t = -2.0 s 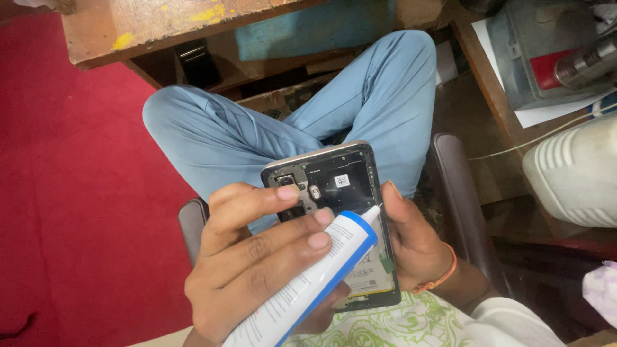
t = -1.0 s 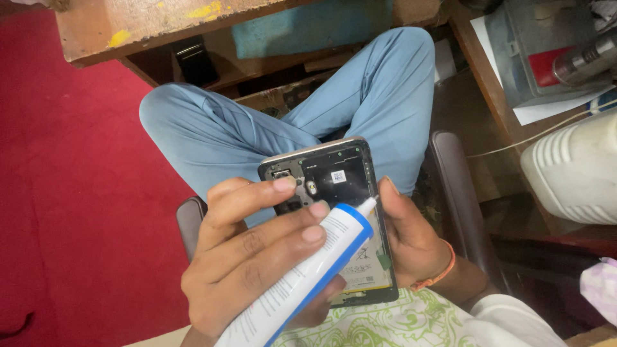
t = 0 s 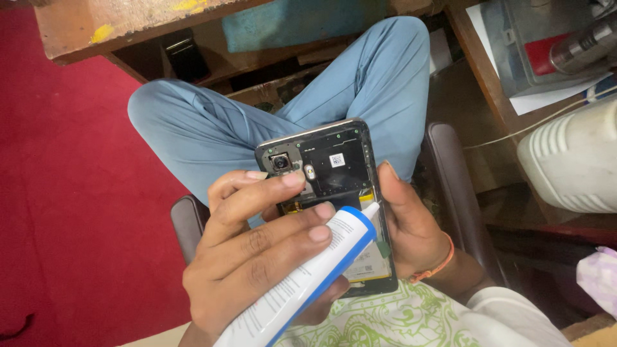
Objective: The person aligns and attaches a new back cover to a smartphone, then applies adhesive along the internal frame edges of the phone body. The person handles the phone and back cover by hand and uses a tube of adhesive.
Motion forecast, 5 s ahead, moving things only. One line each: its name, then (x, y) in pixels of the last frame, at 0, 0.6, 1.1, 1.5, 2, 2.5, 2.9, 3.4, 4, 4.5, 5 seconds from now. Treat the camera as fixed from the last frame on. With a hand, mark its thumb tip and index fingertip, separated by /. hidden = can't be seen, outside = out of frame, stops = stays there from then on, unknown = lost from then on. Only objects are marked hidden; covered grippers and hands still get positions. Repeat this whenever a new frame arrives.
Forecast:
smartphone with exposed battery: (331, 204) (332, 202) (334, 200) (335, 196) (334, 195) (332, 195) (330, 197) (334, 188) (335, 171) (335, 170) (337, 166)
white and blue adhesive tube: (296, 280) (293, 275) (298, 274) (303, 279) (306, 283) (303, 280) (298, 274) (314, 285) (315, 271) (315, 269) (318, 273)
left hand: (354, 272)/(326, 233) (352, 264)/(320, 225) (355, 262)/(326, 226) (361, 273)/(339, 231) (361, 275)/(345, 240) (356, 266)/(337, 232) (358, 261)/(328, 222) (363, 264)/(352, 235) (364, 254)/(351, 225) (366, 255)/(352, 221) (369, 256)/(360, 230)
right hand: (387, 168)/(322, 179) (388, 167)/(324, 176) (388, 163)/(325, 171) (391, 156)/(326, 160) (393, 153)/(325, 159) (387, 156)/(321, 163) (382, 157)/(319, 163) (389, 146)/(321, 153) (385, 128)/(323, 138) (385, 125)/(320, 135) (386, 123)/(316, 133)

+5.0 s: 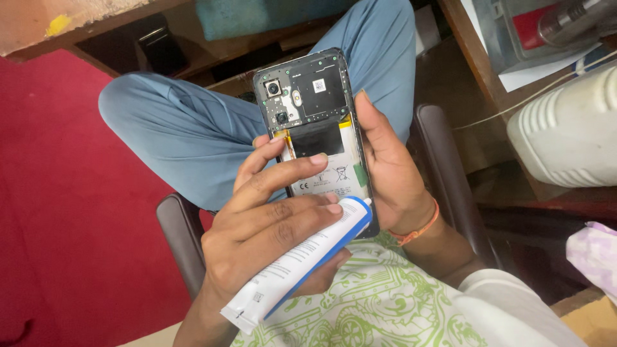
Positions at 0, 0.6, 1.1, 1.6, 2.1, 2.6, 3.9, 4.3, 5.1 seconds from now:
smartphone with exposed battery: (317, 147) (321, 142) (322, 140) (324, 137) (316, 125) stops
white and blue adhesive tube: (299, 258) (304, 258) (308, 262) (311, 255) (312, 244) (303, 249) (304, 251) (307, 255) (305, 247)
left hand: (352, 238)/(340, 211) (355, 238)/(347, 212) (360, 249)/(351, 220) (351, 245)/(345, 217) (352, 230)/(340, 206) (352, 229)/(340, 204) (355, 236)/(342, 209) (361, 243)/(347, 216) (354, 239)/(342, 211)
right hand: (366, 99)/(293, 113) (365, 89)/(287, 104) (369, 87)/(291, 101) (366, 82)/(288, 94) (355, 83)/(279, 100) (357, 91)/(281, 115) (363, 89)/(278, 109) stops

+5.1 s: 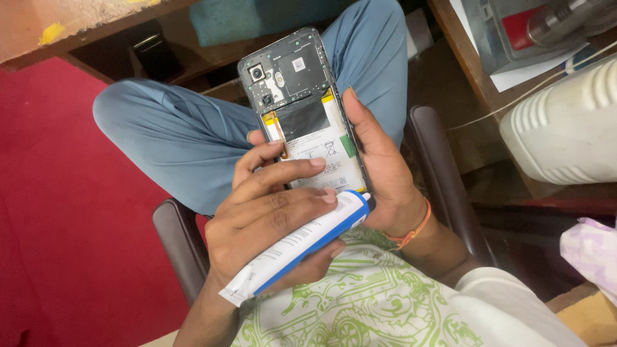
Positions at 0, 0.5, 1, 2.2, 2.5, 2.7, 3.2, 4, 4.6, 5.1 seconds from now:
smartphone with exposed battery: (308, 126) (310, 127) (313, 121) (328, 116) (324, 118) (319, 122) (314, 126) (507, 113) (516, 130) (510, 129)
white and blue adhesive tube: (296, 242) (297, 251) (284, 252) (275, 245) (286, 241) (292, 240) (297, 232) (322, 301) (330, 293) (317, 287)
left hand: (345, 233)/(332, 205) (347, 245)/(337, 216) (331, 242)/(327, 216) (323, 241)/(319, 211) (330, 240)/(326, 210) (336, 241)/(330, 206) (339, 231)/(330, 201) (360, 303)/(314, 259) (375, 288)/(346, 244) (365, 263)/(337, 230)
right hand: (353, 89)/(273, 107) (358, 89)/(276, 107) (360, 88)/(273, 104) (384, 78)/(295, 99) (379, 82)/(292, 105) (373, 88)/(290, 112) (364, 89)/(287, 114) (609, 145)/(516, 56) outside/(539, 87) outside/(535, 91)

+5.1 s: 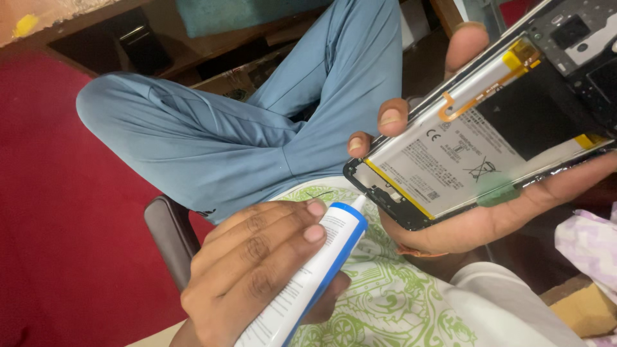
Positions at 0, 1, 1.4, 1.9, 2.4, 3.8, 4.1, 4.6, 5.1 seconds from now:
smartphone with exposed battery: (501, 118) (493, 115) (492, 111) (486, 100) (487, 96) (474, 85) (472, 86) (435, 90) (437, 92)
white and blue adhesive tube: (301, 283) (276, 281) (297, 286) (280, 272) (282, 265) (278, 264) (280, 270) (269, 286) (266, 285)
left hand: (351, 258)/(320, 225) (337, 257)/(298, 216) (349, 257)/(318, 224) (334, 234)/(301, 205) (329, 227)/(295, 196) (330, 220)/(297, 194) (328, 224)/(299, 197) (322, 238)/(287, 212) (320, 232)/(284, 207)
right hand: outside/(526, 77) outside/(513, 69) (608, 141)/(513, 69) (579, 139)/(480, 70) (577, 131)/(477, 57) (567, 117)/(462, 40) (568, 118)/(460, 42) (528, 97)/(418, 32) (533, 107)/(422, 37)

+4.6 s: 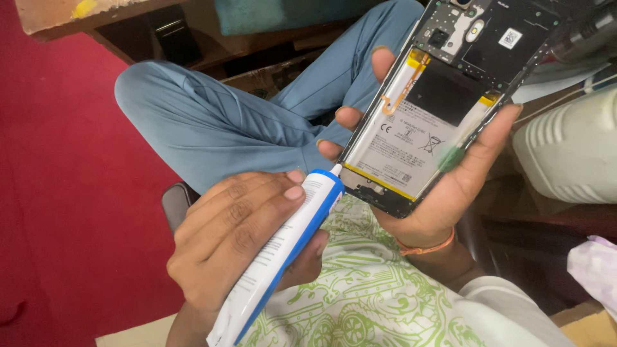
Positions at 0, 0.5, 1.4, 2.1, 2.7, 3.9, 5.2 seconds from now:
smartphone with exposed battery: (441, 101) (443, 104) (440, 106) (431, 110) (426, 122) (414, 128) (404, 132)
left hand: (326, 219)/(298, 190) (324, 215)/(296, 185) (327, 217)/(298, 186) (329, 215)/(297, 181) (328, 211)/(292, 177) (330, 212)/(294, 178) (324, 203)/(290, 175)
right hand: (525, 116)/(430, 48) (529, 125)/(433, 53) (524, 123)/(424, 57) (516, 123)/(419, 72) (512, 136)/(412, 74) (501, 144)/(403, 79) (495, 139)/(387, 86)

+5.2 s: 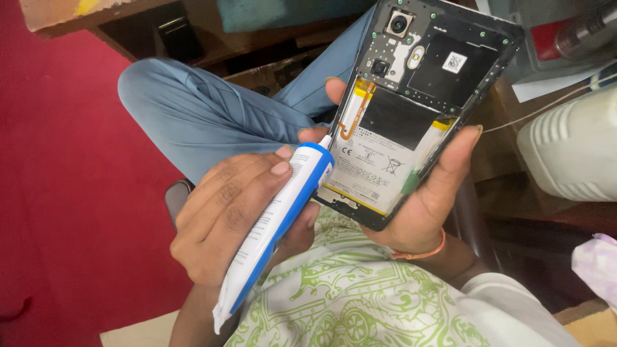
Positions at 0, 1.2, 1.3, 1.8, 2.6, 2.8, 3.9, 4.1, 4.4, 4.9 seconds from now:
smartphone with exposed battery: (398, 121) (382, 131) (382, 131) (376, 139) (385, 128) (381, 129) (393, 128) (392, 130) (389, 130) (385, 134)
white and blue adhesive tube: (270, 229) (270, 227) (270, 226) (267, 225) (270, 235) (271, 231) (283, 225) (285, 220) (289, 212) (288, 199)
left hand: (317, 191)/(282, 162) (315, 183)/(278, 156) (314, 184)/(277, 158) (313, 183)/(270, 152) (311, 191)/(280, 167) (312, 185)/(281, 162) (332, 187)/(287, 155) (333, 183)/(291, 149) (335, 176)/(293, 141) (332, 154)/(287, 122)
right hand: (490, 126)/(382, 75) (467, 130)/(371, 85) (468, 131)/(369, 82) (458, 137)/(351, 98) (474, 133)/(373, 93) (473, 127)/(368, 82) (479, 127)/(378, 83) (477, 126)/(374, 88) (476, 124)/(369, 93) (473, 129)/(378, 102)

